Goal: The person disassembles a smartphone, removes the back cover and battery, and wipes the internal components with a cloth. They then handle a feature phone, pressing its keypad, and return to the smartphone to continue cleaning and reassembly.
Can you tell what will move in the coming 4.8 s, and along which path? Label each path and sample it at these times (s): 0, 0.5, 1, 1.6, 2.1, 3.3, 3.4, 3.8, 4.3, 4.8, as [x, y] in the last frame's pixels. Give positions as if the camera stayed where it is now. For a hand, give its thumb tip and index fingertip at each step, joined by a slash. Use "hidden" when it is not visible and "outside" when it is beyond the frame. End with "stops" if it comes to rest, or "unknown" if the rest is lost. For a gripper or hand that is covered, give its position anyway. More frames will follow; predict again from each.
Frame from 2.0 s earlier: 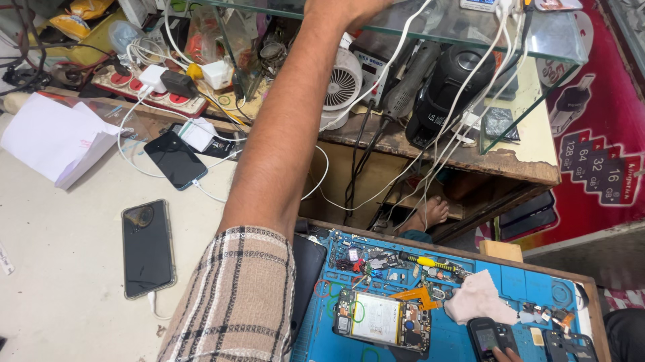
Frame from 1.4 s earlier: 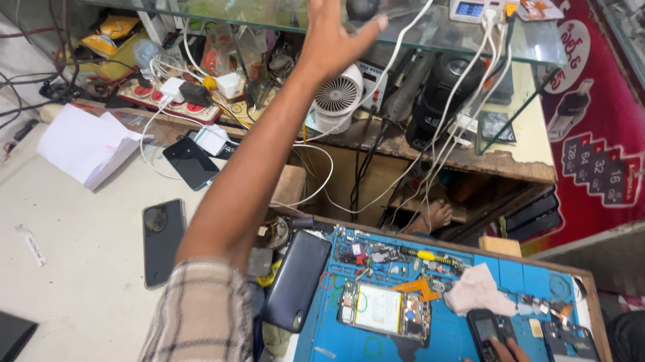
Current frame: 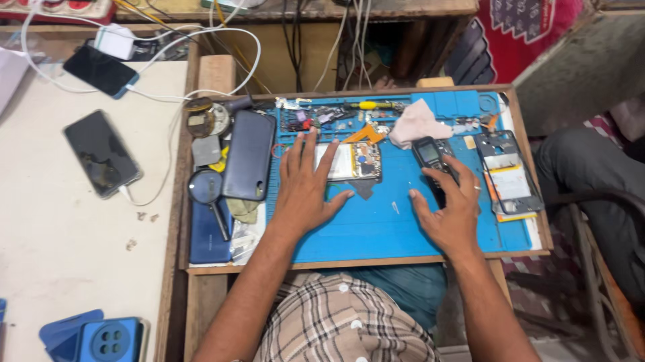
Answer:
opened smartphone with exposed battery: [343, 161] [351, 181] [350, 175] [356, 175] [272, 144] [285, 182] [282, 184] [272, 180] [289, 183] [326, 191]
pale pink cleaning cloth: [418, 125] [418, 125] [418, 125] [418, 125] [418, 125] [418, 125] [418, 125] [418, 125] [408, 122] [325, 163]
left hand: [349, 196]/[333, 142] [351, 206]/[336, 160] [353, 194]/[342, 154] [366, 198]/[371, 154] [225, 127]/[265, 115] [250, 165]/[292, 147] [271, 175]/[293, 149] [270, 180]/[281, 143] [275, 171]/[291, 146] [276, 151]/[332, 147]
right hand: [413, 194]/[425, 172] [415, 193]/[426, 172] [406, 209]/[399, 196] [397, 218]/[395, 203] [329, 223]/[322, 204] [328, 221]/[326, 210] [329, 220]/[327, 207] [322, 218]/[321, 206] [405, 133]/[410, 112] [330, 168]/[332, 155]

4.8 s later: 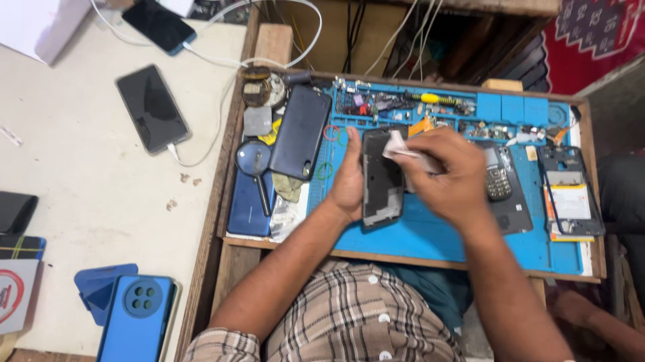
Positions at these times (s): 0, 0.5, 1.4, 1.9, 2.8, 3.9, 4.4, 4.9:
opened smartphone with exposed battery: [383, 179] [378, 156] [354, 151] [359, 160] [378, 170] [375, 165] [375, 163] [381, 165]
pale pink cleaning cloth: [403, 150] [370, 142] [382, 196] [430, 186] [406, 125] [456, 209] [464, 210] [466, 178]
left hand: [348, 129]/[405, 135] [346, 122]/[392, 133] [312, 106]/[366, 108] [315, 110]/[372, 114] [352, 125]/[397, 136] [335, 121]/[394, 130] [329, 122]/[392, 127] [326, 122]/[400, 126]
right hand: [406, 156]/[413, 143] [370, 160]/[370, 147] [375, 218]/[373, 202] [422, 191]/[427, 179] [406, 144]/[402, 129] [461, 211]/[461, 204] [466, 213]/[472, 209] [455, 215]/[476, 191]

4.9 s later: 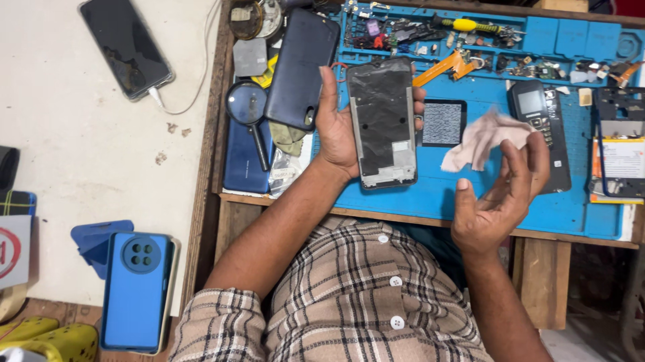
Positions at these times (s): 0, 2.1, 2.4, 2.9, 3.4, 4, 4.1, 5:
opened smartphone with exposed battery: [383, 123] [434, 147] [419, 150] [422, 153] [403, 153] [421, 160] [426, 155] [430, 162]
pale pink cleaning cloth: [486, 139] [496, 121] stops
white charging cable: [193, 101] [193, 101] [193, 101] [193, 101] [193, 101] [193, 101] [193, 101] [175, 78]
left hand: [316, 70]/[407, 74] [446, 181]/[463, 147] [444, 184]/[458, 142] [441, 185]/[459, 144] [443, 190]/[448, 145] [280, 34]/[242, 14] [191, 51]/[152, 58] [130, 96]/[119, 103]
right hand: [468, 181]/[495, 154] [347, 164]/[341, 146] [337, 162]/[330, 151] [331, 168]/[324, 145] [377, 150]/[372, 137] [486, 150]/[486, 145] [479, 156]/[480, 151] [467, 172]/[468, 160]

